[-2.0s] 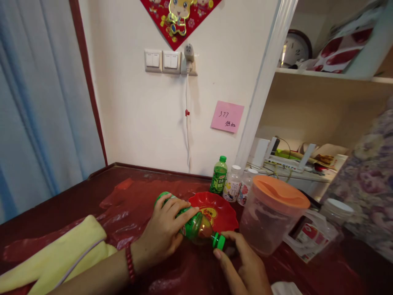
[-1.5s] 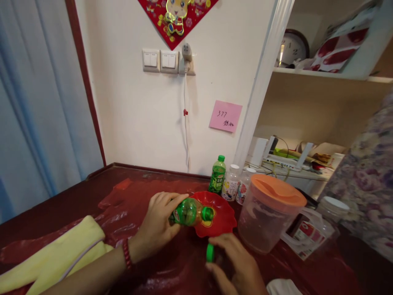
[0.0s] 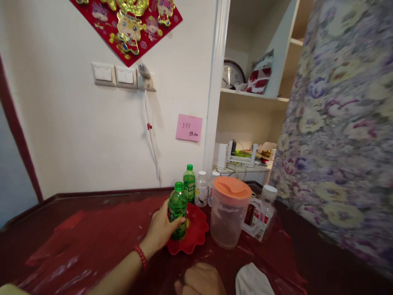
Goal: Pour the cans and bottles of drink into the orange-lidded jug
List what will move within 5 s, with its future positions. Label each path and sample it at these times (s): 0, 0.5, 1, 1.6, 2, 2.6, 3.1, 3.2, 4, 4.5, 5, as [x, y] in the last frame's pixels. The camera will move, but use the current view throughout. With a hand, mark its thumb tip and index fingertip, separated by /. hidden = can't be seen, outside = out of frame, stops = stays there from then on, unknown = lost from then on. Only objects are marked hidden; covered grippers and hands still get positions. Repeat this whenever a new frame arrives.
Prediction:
clear jug with orange lid: [229, 211] [229, 211] [227, 213] [226, 214] [226, 212] [218, 203] [211, 191] [209, 191] [203, 188] [198, 188] [198, 186]
left hand: [183, 216]/[178, 199] [182, 216]/[180, 197] [182, 218]/[180, 200] [182, 220]/[181, 201] [182, 220]/[180, 201] [182, 224]/[181, 201] [183, 224]/[181, 203] [183, 224]/[180, 203] [185, 226]/[181, 204] stops

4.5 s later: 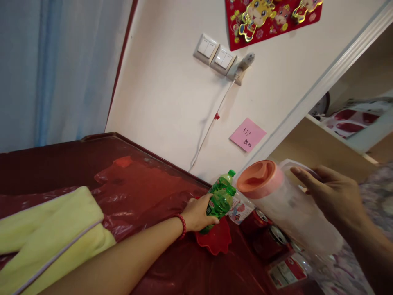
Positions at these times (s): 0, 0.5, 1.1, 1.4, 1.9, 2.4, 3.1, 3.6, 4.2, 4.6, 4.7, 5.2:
right hand: [291, 168]/[298, 179] [290, 166]/[297, 176] [287, 165]/[297, 176] [288, 166]/[293, 173] [289, 165]/[296, 173] unknown

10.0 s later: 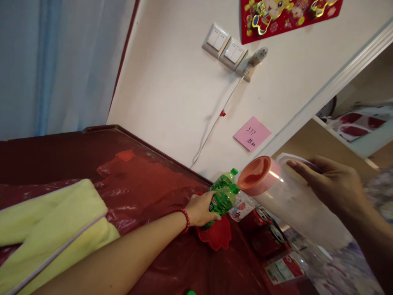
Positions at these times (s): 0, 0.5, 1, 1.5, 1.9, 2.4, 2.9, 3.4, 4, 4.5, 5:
clear jug with orange lid: [290, 202] [291, 202] [292, 201] [293, 202] [293, 202] [293, 200] [293, 200] [291, 199] [291, 199] [293, 196] [282, 201]
left hand: [221, 220]/[218, 197] [221, 219]/[218, 196] [221, 220]/[217, 197] [221, 219]/[218, 197] [221, 219]/[217, 196] [220, 219]/[218, 196] [220, 219]/[217, 196] [220, 219]/[217, 196] [220, 219]/[217, 196] [218, 216]/[218, 196] [217, 211]/[219, 191]
right hand: [289, 163]/[294, 169] [288, 162]/[294, 169] [289, 162]/[295, 168] [290, 162]/[295, 167] [290, 161]/[294, 166] [289, 160]/[296, 168] [289, 160]/[294, 166] [285, 159]/[290, 165] [282, 158]/[287, 163] [278, 152]/[287, 160] [294, 161]/[305, 178]

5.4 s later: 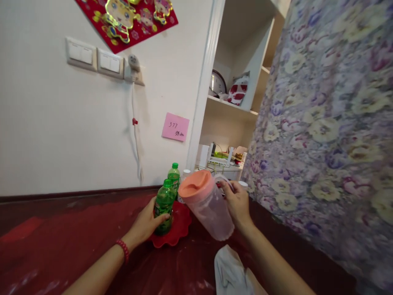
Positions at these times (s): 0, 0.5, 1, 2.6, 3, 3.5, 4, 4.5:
green plastic drink bottle: [164, 206] [165, 205] [166, 205] hidden [164, 194] stops
green bottle cap: outside outside outside [184, 203] [191, 181] [185, 186] [185, 188] [184, 190]
clear jug with orange lid: [207, 205] [207, 202] [205, 200] [213, 188] stops
right hand: [222, 180]/[223, 189] [231, 199]/[224, 207] [222, 201]/[222, 201] [185, 210]/[179, 203] [193, 183]/[189, 177] [188, 189]/[180, 182] [188, 192]/[177, 186] [189, 193]/[178, 187]

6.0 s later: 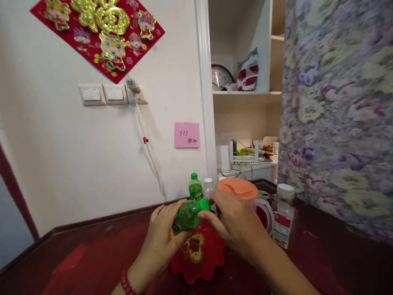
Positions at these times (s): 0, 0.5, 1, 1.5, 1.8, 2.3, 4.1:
green plastic drink bottle: [187, 216] [187, 216] [146, 199] [149, 199] [166, 196] [181, 197] [181, 208]
green bottle cap: [204, 206] [204, 206] [127, 175] [133, 175] [158, 174] [177, 178] [178, 185]
left hand: [185, 227]/[189, 202] [183, 228]/[190, 203] [153, 194]/[146, 189] [157, 192]/[151, 189] [174, 191]/[166, 190] [192, 194]/[184, 190] [100, 241]/[141, 214]
right hand: [203, 213]/[205, 207] [202, 209]/[199, 203] [222, 194]/[217, 187] [298, 173]/[292, 160] [300, 176]/[302, 160] [306, 172]/[306, 158] unknown

